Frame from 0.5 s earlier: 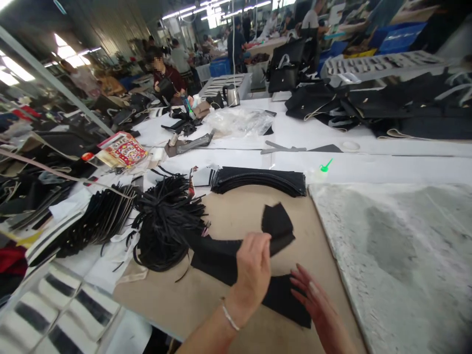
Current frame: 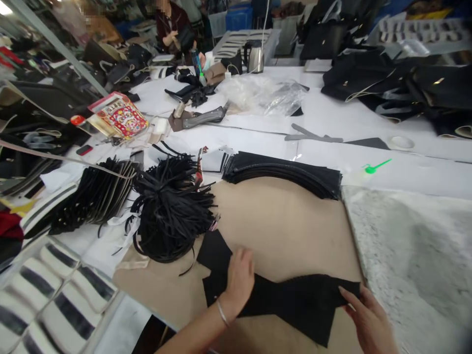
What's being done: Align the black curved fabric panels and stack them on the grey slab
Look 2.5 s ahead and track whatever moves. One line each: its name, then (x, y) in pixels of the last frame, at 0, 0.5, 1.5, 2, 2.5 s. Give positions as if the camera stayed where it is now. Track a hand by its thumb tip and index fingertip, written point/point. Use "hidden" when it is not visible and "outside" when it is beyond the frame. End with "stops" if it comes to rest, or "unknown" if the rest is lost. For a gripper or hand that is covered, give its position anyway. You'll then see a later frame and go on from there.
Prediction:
black curved fabric panel: (277, 296) (285, 293) (289, 232) stops
black curved fabric panel: (254, 307) (254, 307) (254, 307) (254, 307) (267, 290)
left hand: (251, 265)/(257, 256) (220, 295)/(221, 288) (251, 222)/(253, 211) (304, 311)/(303, 299) (296, 296)/(302, 304)
right hand: (339, 287)/(342, 284) (350, 285)/(348, 282) (342, 239)/(349, 235) (350, 303)/(343, 296) (354, 332)/(343, 321)

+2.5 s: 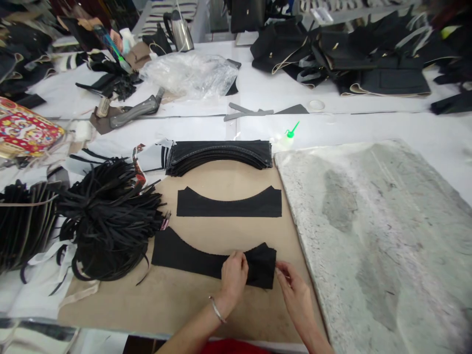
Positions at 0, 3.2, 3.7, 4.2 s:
black curved fabric panel: (212, 265) (226, 215) (227, 201) (230, 206)
left hand: (241, 260)/(246, 265) (173, 211)/(172, 209) (186, 203)/(181, 208) (182, 208)/(182, 207)
right hand: (279, 270)/(276, 265) (283, 213)/(285, 213) (274, 202)/(279, 209) (274, 204)/(280, 211)

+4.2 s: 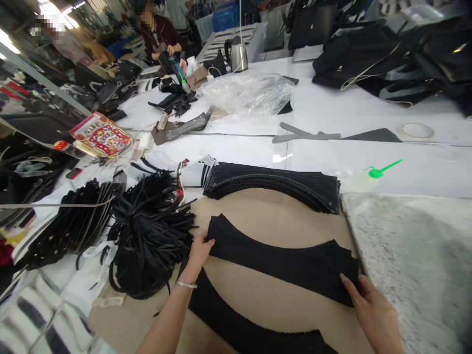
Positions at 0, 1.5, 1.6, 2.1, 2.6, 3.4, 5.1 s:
black curved fabric panel: (247, 336) (247, 336) (247, 336) (247, 336) (247, 336) (239, 338) (71, 282)
left hand: (214, 240)/(214, 238) (237, 251)/(234, 240) (237, 251)/(234, 240) (241, 256)/(239, 242) (242, 255)/(238, 240) (272, 347)/(277, 344) outside

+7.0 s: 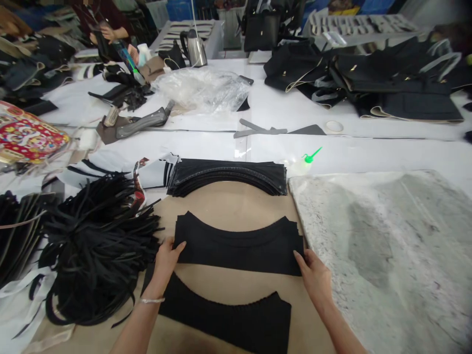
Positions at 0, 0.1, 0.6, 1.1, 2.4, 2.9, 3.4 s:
left hand: (187, 241)/(181, 243) (186, 242)/(180, 245) (181, 243)/(181, 244) (180, 243)/(180, 242) (208, 248)/(201, 236) (227, 279)/(227, 271) (263, 338)/(270, 339)
right hand: (296, 251)/(301, 260) (297, 251)/(302, 262) (295, 252)/(299, 256) (293, 250)/(299, 258) (298, 255)/(298, 249) (307, 296)/(298, 283) outside/(305, 341)

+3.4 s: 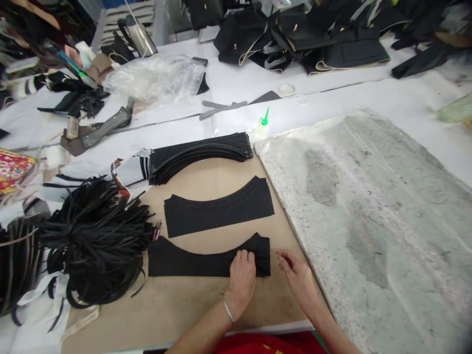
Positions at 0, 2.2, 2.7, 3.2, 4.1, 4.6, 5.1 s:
black curved fabric panel: (209, 265) (230, 262) (237, 257) (218, 221) (218, 218) stops
left hand: (247, 263)/(253, 263) (160, 258)/(151, 259) (172, 254)/(165, 251) (170, 223)/(167, 229) (167, 228)/(168, 229) (167, 227)/(167, 228) (194, 224)/(190, 218)

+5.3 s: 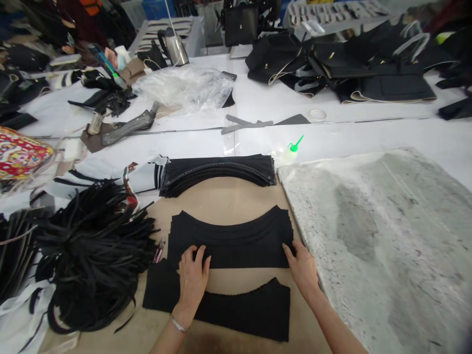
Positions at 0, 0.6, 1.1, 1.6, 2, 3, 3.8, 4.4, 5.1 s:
black curved fabric panel: (218, 310) (218, 310) (217, 319) (224, 312) (214, 315) (220, 323) (220, 323) (220, 323) (215, 329)
left hand: (207, 256)/(204, 247) (207, 258)/(204, 248) (175, 269)/(168, 263) (152, 286)/(144, 287) (149, 297)/(144, 301) (225, 269)/(229, 253) (224, 267)/(228, 253) (227, 268)/(228, 254) (264, 317)/(269, 312)
right hand: (286, 245)/(289, 251) (298, 254)/(294, 244) (319, 259)/(317, 244) (321, 255)/(322, 247) (296, 272)/(289, 259) (286, 229)/(286, 227) (284, 229)/(285, 225) (278, 248)/(275, 242) (307, 330)/(297, 319)

